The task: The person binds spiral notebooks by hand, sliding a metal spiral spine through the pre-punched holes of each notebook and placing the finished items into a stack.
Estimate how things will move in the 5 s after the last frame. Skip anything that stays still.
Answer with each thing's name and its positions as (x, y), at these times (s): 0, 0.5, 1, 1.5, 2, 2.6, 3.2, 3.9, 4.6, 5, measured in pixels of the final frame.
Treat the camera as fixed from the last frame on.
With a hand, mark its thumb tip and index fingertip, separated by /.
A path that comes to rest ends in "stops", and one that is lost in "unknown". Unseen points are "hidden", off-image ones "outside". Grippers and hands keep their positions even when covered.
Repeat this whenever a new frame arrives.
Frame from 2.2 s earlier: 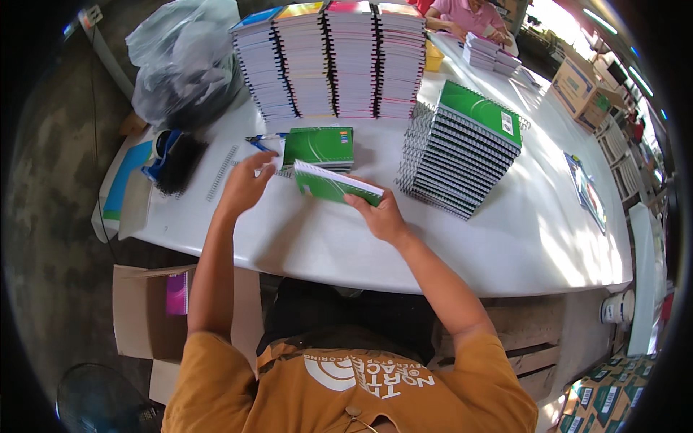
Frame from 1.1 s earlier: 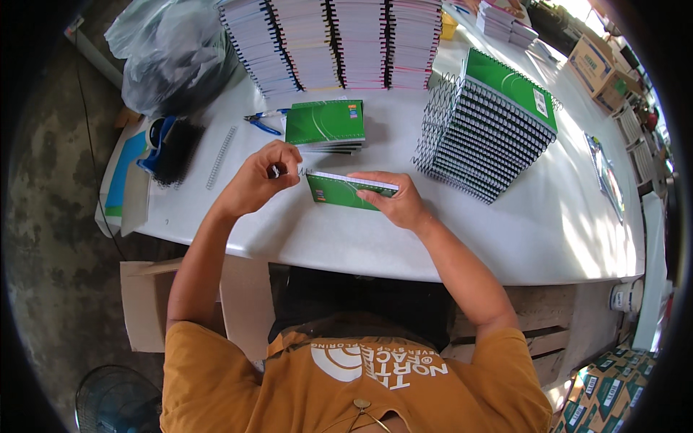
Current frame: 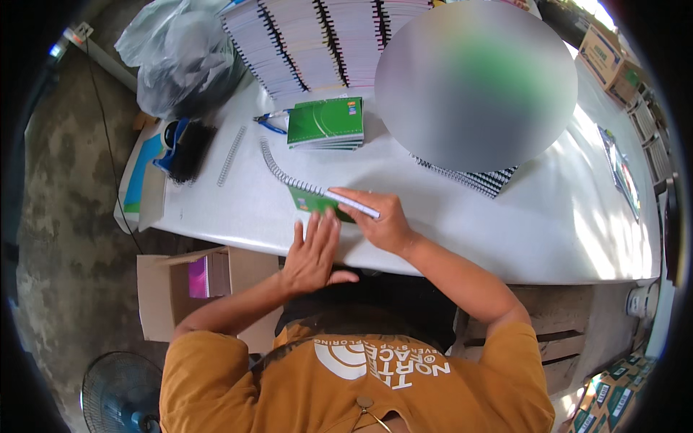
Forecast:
green notebook: (328, 202) (340, 221) (348, 210) (344, 209) (351, 194) (507, 67) stops
green notebook: (325, 119) (325, 119) (325, 119) (325, 119) (325, 119) (325, 119) (351, 167) (329, 194) (335, 184) (333, 187)
metal spiral coil: (281, 175) (264, 200) (298, 192) (292, 187) (285, 180) (504, 86) (498, 80) stops
metal spiral coil: (231, 156) (231, 156) (231, 156) (231, 156) (231, 156) (231, 156) (231, 156) (231, 156) (286, 180) (273, 181)
left hand: (349, 260)/(312, 200) (354, 243)/(301, 178) (376, 246)/(335, 181) (358, 208)/(364, 194) (361, 192)/(359, 175) (451, 46)/(441, 45) (326, 183)/(333, 162) (278, 191)/(281, 175) (283, 180)/(281, 192) (285, 183)/(281, 175)
right hand: (345, 213)/(330, 195) (341, 224)/(328, 188) (338, 222)/(335, 181) (344, 213)/(349, 168) (354, 200)/(365, 157) (549, 101)/(557, 86) (383, 160)/(385, 141) (336, 196)/(328, 184) (346, 187)/(334, 171) (345, 194)/(333, 179)

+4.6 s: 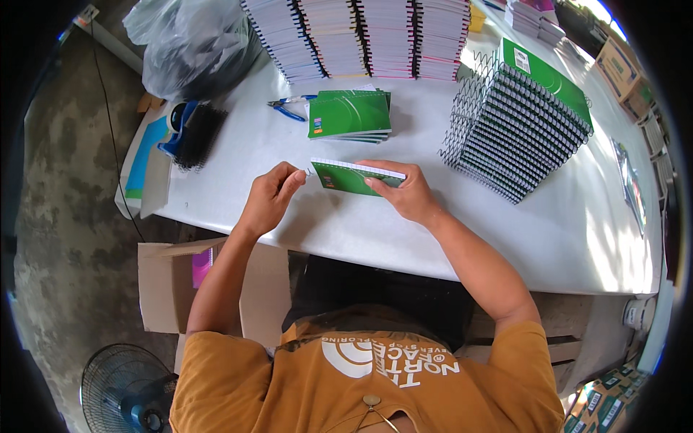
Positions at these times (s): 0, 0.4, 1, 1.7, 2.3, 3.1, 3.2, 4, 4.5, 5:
green notebook: (355, 179) (354, 182) (351, 189) (342, 202) (337, 209) (367, 221) (336, 196) (379, 198) (552, 72) (544, 73)
metal spiral coil: (304, 172) (291, 172) (285, 178) (252, 209) (278, 185) (283, 186) (332, 184) (364, 181) (559, 81) (536, 85)
left hand: (302, 172)/(298, 184) (304, 175)/(300, 166) (305, 178)/(311, 175) (331, 204)/(292, 150) (355, 256)/(313, 199) (385, 228)/(345, 167) (386, 260)/(363, 192) (389, 199)/(392, 158) (575, 75)/(578, 50) (458, 30)/(437, 17)
right hand: (368, 182)/(357, 165) (367, 190)/(355, 174) (366, 195)/(352, 178) (358, 205)/(344, 187) (351, 216)/(340, 199) (351, 223)/(346, 183) (357, 211)/(353, 169) (384, 195)/(401, 146) (580, 113)/(598, 109) (598, 122)/(602, 115)

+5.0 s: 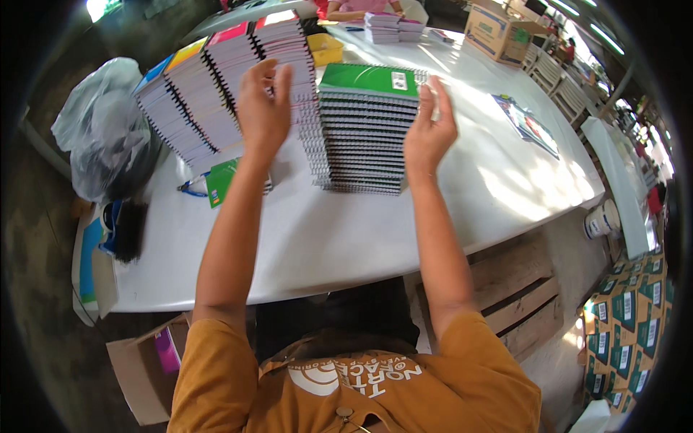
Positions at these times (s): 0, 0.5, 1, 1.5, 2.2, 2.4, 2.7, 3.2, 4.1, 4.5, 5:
green notebook: (224, 182) (268, 233) (263, 230) (264, 229) (265, 228) (266, 228) (265, 229) (265, 234) (265, 264) (271, 260) (258, 245)
metal spiral coil: hidden hidden hidden hidden (225, 232) (222, 235) (214, 245) (212, 237) (200, 279) (221, 256) (235, 239)
bunch of black spiral coils: (131, 231) (131, 231) (138, 228) (152, 234) stops
left hand: (292, 80)/(277, 75) (259, 248)/(258, 222) (157, 227)/(143, 220) (163, 221)/(158, 223) (220, 229)/(227, 249) (216, 223)/(224, 250) (216, 223)/(215, 245) (223, 232)/(220, 225) (275, 279)/(216, 245) (295, 283)/(237, 238) (287, 259)/(275, 227)
right hand: (427, 91)/(434, 82) (273, 212)/(264, 214) (276, 230)/(262, 216) (276, 231)/(262, 219) (275, 229)/(262, 216) (276, 229)/(262, 216) (276, 230)/(262, 219) (275, 233)/(261, 221) (275, 265)/(254, 256) (273, 266)/(251, 235) (273, 252)/(265, 209)

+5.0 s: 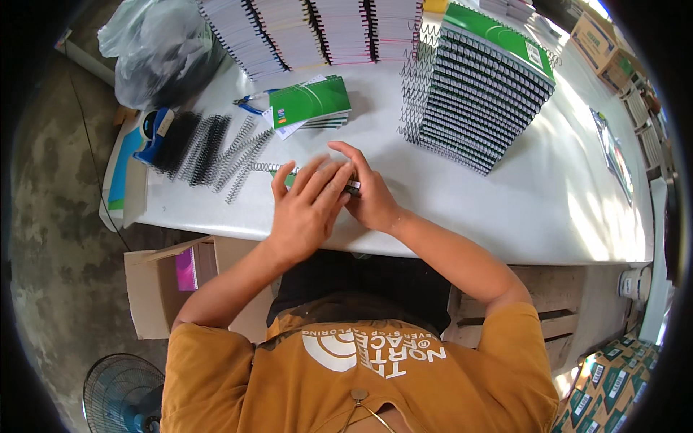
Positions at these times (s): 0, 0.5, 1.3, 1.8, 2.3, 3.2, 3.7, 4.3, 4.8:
green notebook: (316, 184) (329, 184) (525, 3) (503, 39) stops
green notebook: (310, 102) (310, 102) (310, 102) (310, 102) (338, 120) (330, 161) (340, 161) stops
metal spiral coil: (290, 170) (272, 175) (512, 28) (490, 54) (493, 53) (493, 53) hidden hidden hidden
metal spiral coil: hidden hidden hidden hidden hidden hidden (239, 142) (281, 155) (255, 191)
left hand: (345, 208)/(342, 168) (346, 187)/(347, 174) (472, 12)/outside (437, 4)/(423, 11) (313, 151)/(320, 131) (311, 171)/(299, 148) (244, 143)/(234, 137) (277, 155)/(280, 166) (280, 144)/(280, 176)
right hand: (331, 195)/(335, 145) (326, 191)/(327, 151) (560, 62)/(555, 42) (557, 77)/(553, 64) (390, 126)/(369, 132) (345, 162)/(354, 143) (349, 162)/(345, 143) (348, 165)/(335, 150) (347, 169)/(335, 151)

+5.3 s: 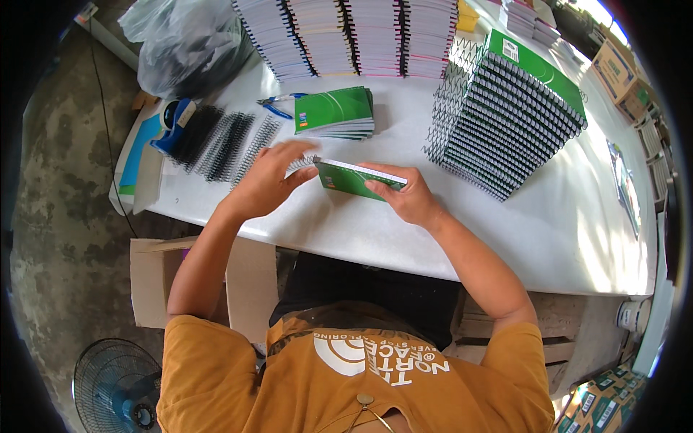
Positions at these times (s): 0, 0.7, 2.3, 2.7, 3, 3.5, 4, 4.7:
green notebook: (358, 180) (348, 193) (334, 199) (339, 197) (336, 192) (357, 206) (355, 211) (558, 8)
metal spiral coil: (297, 166) (302, 176) (320, 186) (301, 183) (296, 180) (286, 184) (280, 184) (546, 24)
left hand: (312, 169)/(311, 149) (311, 187)/(306, 148) (385, 237)/(356, 169) (372, 208)/(377, 192) (366, 202)/(375, 190) (360, 202)/(363, 191) (362, 200)/(361, 192) (540, 25)/outside
right hand: (368, 185)/(359, 170) (362, 193)/(353, 179) (358, 215)/(355, 161) (361, 206)/(363, 154) (360, 201)/(361, 154) (344, 207)/(351, 155) (346, 205)/(349, 158) (603, 92)/(607, 96)

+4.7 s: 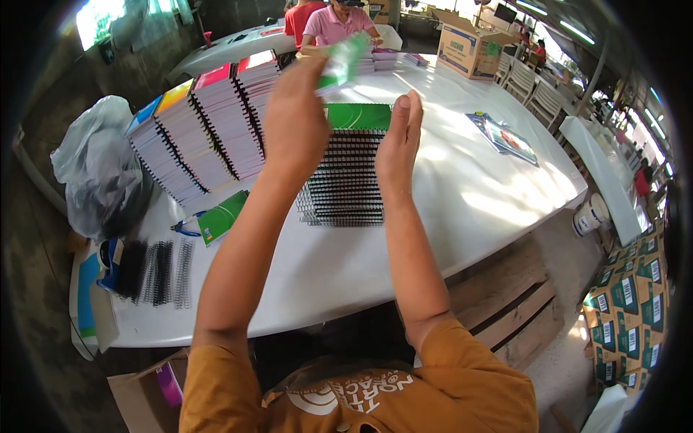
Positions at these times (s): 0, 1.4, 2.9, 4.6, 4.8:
green notebook: (341, 63) (346, 115) stops
green notebook: (222, 216) (264, 256) (266, 264) (268, 285) (275, 294)
metal spiral coil: (338, 81) (340, 128) stops
metal spiral coil: hidden hidden (206, 281) (219, 280) (245, 287)
left hand: (329, 90)/(322, 68) (188, 261)/(180, 260) (213, 241)/(223, 269) (291, 324)/(242, 284) (271, 299)/(213, 263)
right hand: (399, 99)/(416, 94) (273, 255)/(269, 246) (274, 264)/(265, 254) (273, 287)/(256, 273) (272, 296)/(253, 275)

